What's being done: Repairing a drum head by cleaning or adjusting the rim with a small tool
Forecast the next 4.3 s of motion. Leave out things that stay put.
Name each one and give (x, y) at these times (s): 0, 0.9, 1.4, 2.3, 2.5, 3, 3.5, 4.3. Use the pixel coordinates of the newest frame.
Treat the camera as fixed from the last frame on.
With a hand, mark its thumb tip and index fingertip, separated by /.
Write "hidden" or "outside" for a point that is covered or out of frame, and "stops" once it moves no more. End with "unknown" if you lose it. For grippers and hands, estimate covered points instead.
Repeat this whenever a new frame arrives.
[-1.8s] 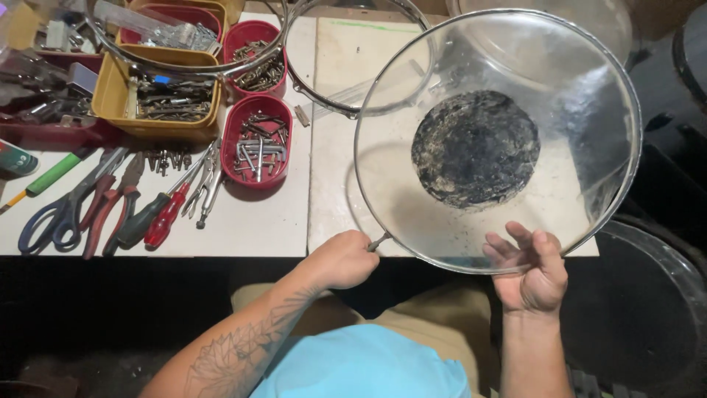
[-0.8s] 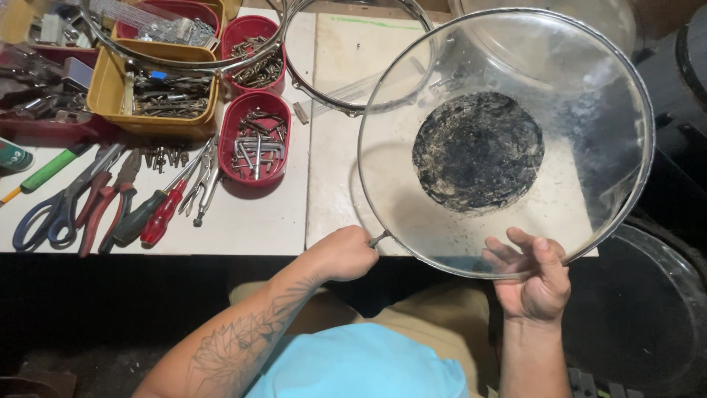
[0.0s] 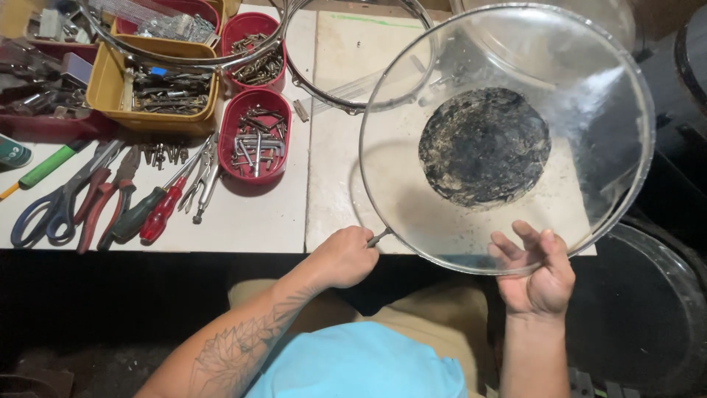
right hand: (547, 236)/(546, 239) (547, 247)/(538, 253) (547, 248)/(534, 255) (552, 250)/(540, 261) (551, 252)/(538, 257) (549, 251)/(537, 258) (563, 240)/(554, 241) (555, 256)/(545, 258)

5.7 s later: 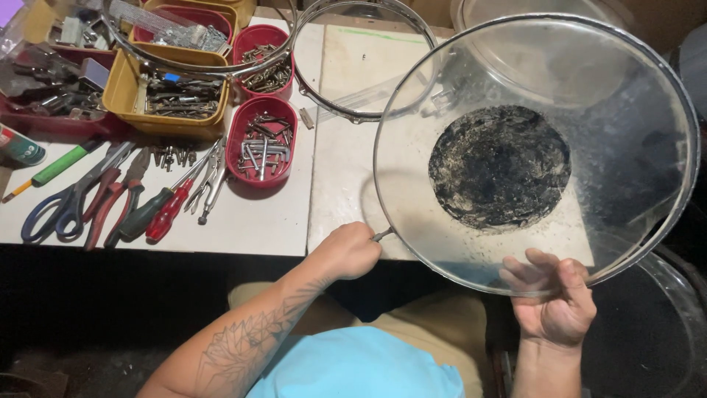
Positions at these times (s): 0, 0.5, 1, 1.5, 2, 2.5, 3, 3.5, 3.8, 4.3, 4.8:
right hand: (565, 268)/(557, 267) (570, 262)/(556, 263) (568, 261)/(557, 259) (567, 266)/(558, 266) (578, 251)/(570, 254) (572, 256)/(557, 252) (574, 263)/(563, 264) (578, 253)/(569, 255) (573, 253)/(567, 252) (571, 262)/(559, 263) (571, 267)/(561, 266)

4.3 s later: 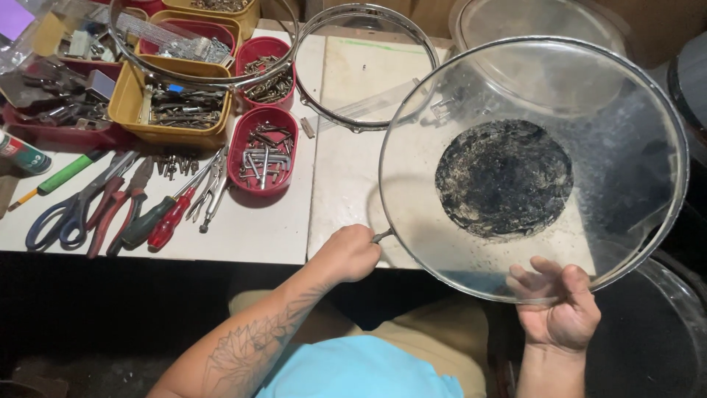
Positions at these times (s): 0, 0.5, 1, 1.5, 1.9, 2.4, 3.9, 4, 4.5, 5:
clear drum head with black center patch: (517, 175) (523, 176) (516, 177) (514, 176) (518, 177) (520, 178) (519, 182) (519, 184) (510, 181) (471, 197)
small metal pliers: (378, 238) (379, 237) (379, 238) (377, 242) (377, 236) (379, 233) (375, 233) (375, 234) (374, 241) (363, 247)
left hand: (368, 249)/(364, 256) (367, 250)/(367, 259) (367, 250)/(363, 256) (367, 253)/(362, 260) (368, 249)/(366, 257) (366, 247)/(365, 255) (363, 247)/(363, 255) (362, 248)/(362, 255) (364, 252)/(357, 259) (356, 255)/(350, 261)
right hand: (572, 272)/(559, 273) (572, 277)/(562, 276) (569, 278)/(561, 277) (575, 261)/(566, 263) (574, 272)/(564, 271) (572, 277)/(564, 276) (577, 280)/(569, 281) (577, 281)/(569, 281) (573, 259)/(566, 261) (611, 273)/(600, 259)

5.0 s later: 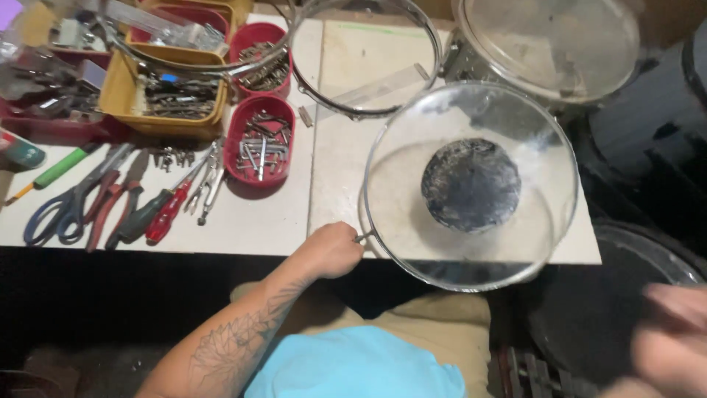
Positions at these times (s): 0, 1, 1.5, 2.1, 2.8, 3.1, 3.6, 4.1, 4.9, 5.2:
clear drum head with black center patch: (471, 186) (452, 167) (460, 140) (506, 117) (506, 108) (503, 109) (508, 109) (500, 118) (503, 120) (509, 115)
small metal pliers: (361, 238) (354, 230) (355, 223) (372, 225) (371, 217) stops
left hand: (354, 247)/(348, 252) (351, 243)/(349, 247) (355, 236)/(353, 243) (368, 236)/(365, 248) (364, 229)/(358, 243) (358, 230)/(352, 240) (362, 230)/(356, 238) (365, 232)/(358, 241) (359, 227)/(358, 236) (365, 226)/(357, 237)

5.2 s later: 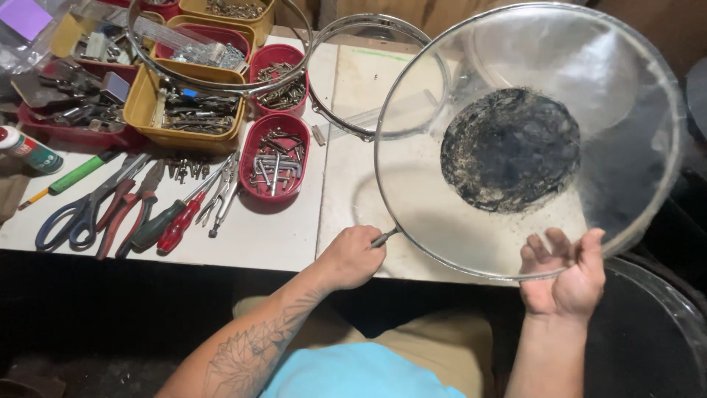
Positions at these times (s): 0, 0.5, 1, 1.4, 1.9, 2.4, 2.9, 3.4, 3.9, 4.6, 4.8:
clear drum head with black center patch: (519, 146) (519, 147) (525, 147) (520, 151) (520, 149) (514, 159) (513, 154) (507, 157) (518, 156) (523, 160) (531, 159)
right hand: (598, 232)/(571, 241) (595, 244)/(547, 245) (604, 246)/(557, 248) (599, 248)/(551, 249) (605, 236)/(573, 247) (594, 246)/(548, 248) (598, 246)/(548, 248) (594, 236)/(551, 240) (599, 246)/(550, 249) (604, 247)/(561, 250) (610, 254)/(561, 255)

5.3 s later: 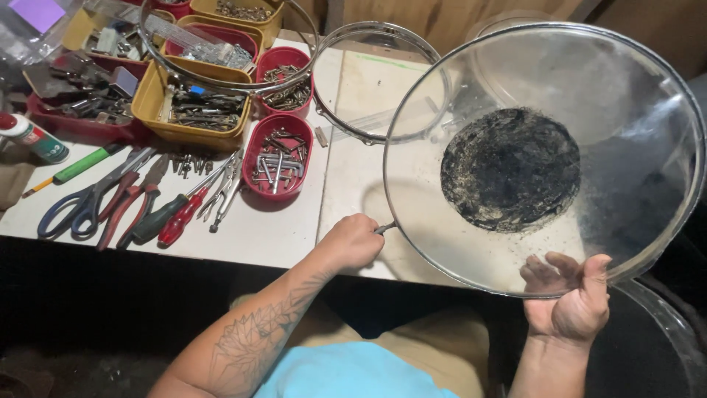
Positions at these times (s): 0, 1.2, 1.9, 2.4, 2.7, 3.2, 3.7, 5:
clear drum head with black center patch: (526, 165) (530, 166) (532, 181) (543, 178) (539, 175) (523, 178) (535, 175) (538, 175)
small metal pliers: (381, 229) (379, 229) (386, 238) (388, 243) (387, 242) (381, 245) (385, 235) (385, 232)
left hand: (368, 241)/(368, 250) (367, 243)/(366, 251) (383, 250)/(382, 257) (377, 257)/(370, 263) (377, 254)/(372, 258) (368, 257)/(365, 263) (371, 250)/(369, 257) (371, 247)/(370, 251)
right hand: (606, 258)/(555, 260) (613, 260)/(561, 261) (615, 263)/(580, 267) (632, 280)/(576, 278) (630, 277)/(572, 276) (613, 261)/(573, 267) (624, 269)/(569, 271) (625, 273)/(567, 273)

